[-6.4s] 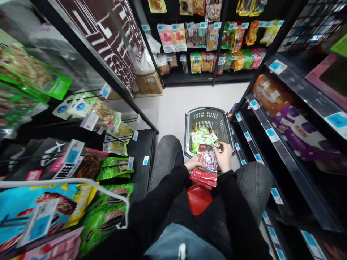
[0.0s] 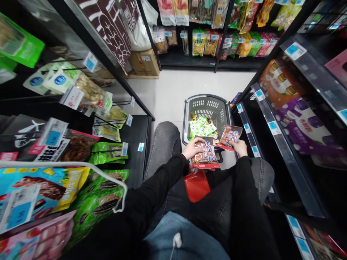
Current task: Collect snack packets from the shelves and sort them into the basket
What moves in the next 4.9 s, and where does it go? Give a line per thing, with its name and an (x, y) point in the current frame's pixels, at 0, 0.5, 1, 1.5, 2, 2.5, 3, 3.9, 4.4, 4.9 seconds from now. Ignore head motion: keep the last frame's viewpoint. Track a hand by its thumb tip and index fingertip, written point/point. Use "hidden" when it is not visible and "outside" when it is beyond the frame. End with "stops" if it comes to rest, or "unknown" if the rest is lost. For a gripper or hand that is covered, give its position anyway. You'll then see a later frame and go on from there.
red and brown snack packet: (205, 151) (206, 149) (210, 144) (210, 141) (209, 142) (208, 142) (207, 143) (207, 141) (220, 135) hidden
left hand: (205, 151)/(205, 143) (206, 148)/(200, 131) (202, 141)/(200, 131) (207, 148)/(202, 150) (205, 148)/(202, 150) (209, 150)/(208, 145) (208, 149)/(208, 144) (208, 150)/(206, 146) (203, 149)/(202, 136) (203, 143)/(198, 132)
right hand: (229, 141)/(231, 142) (212, 145)/(213, 144) (215, 142)/(219, 140) (209, 152)/(211, 145) (209, 149)/(208, 147) (207, 149)/(206, 146) (206, 151)/(204, 146) (209, 146)/(207, 145) (224, 139)/(226, 141) (208, 147)/(212, 145)

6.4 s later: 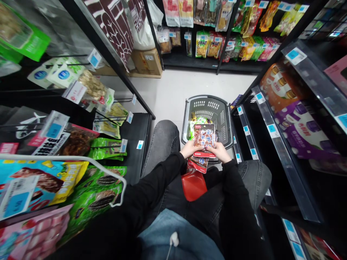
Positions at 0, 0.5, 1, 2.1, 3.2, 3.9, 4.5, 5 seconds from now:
red and brown snack packet: (204, 139) (205, 139) (205, 139) (195, 132) (227, 141) hidden hidden hidden
red and brown snack packet: (199, 163) (199, 164) (199, 165) (202, 155) (201, 146) (203, 138) stops
left hand: (206, 148)/(205, 142) (204, 145)/(204, 143) (205, 146)/(204, 143) (201, 141)/(203, 135) (200, 146)/(196, 130) (205, 150)/(204, 142) (205, 149)/(203, 143) (204, 146)/(202, 143)
right hand: (206, 147)/(204, 146) (205, 146)/(203, 145) (205, 147)/(205, 144) (205, 145)/(205, 139) (230, 141)/(229, 143) (206, 148)/(204, 144) (204, 148)/(204, 146) (203, 146)/(202, 143)

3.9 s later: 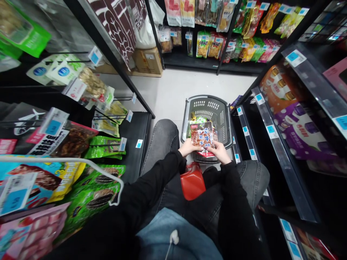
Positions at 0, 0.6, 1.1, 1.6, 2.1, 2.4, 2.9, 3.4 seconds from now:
red and brown snack packet: (202, 137) (204, 137) (204, 136) (209, 134) (205, 133) stops
left hand: (204, 150)/(204, 141) (204, 148)/(202, 143) (203, 145)/(201, 142) (204, 143)/(200, 134) (203, 144)/(203, 139) (204, 149)/(203, 144) stops

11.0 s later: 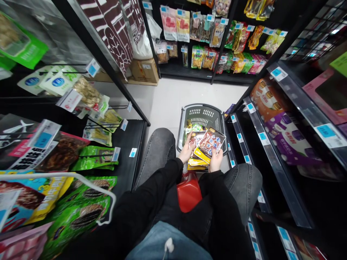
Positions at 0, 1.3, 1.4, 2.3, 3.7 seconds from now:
stack of yellow-edged snack packets: (199, 155) (197, 164) (197, 164) (193, 157) (197, 167)
left hand: (196, 144)/(195, 134) (202, 153)/(201, 152) (202, 152)/(201, 152) (199, 147)/(197, 153) (203, 153)/(203, 153)

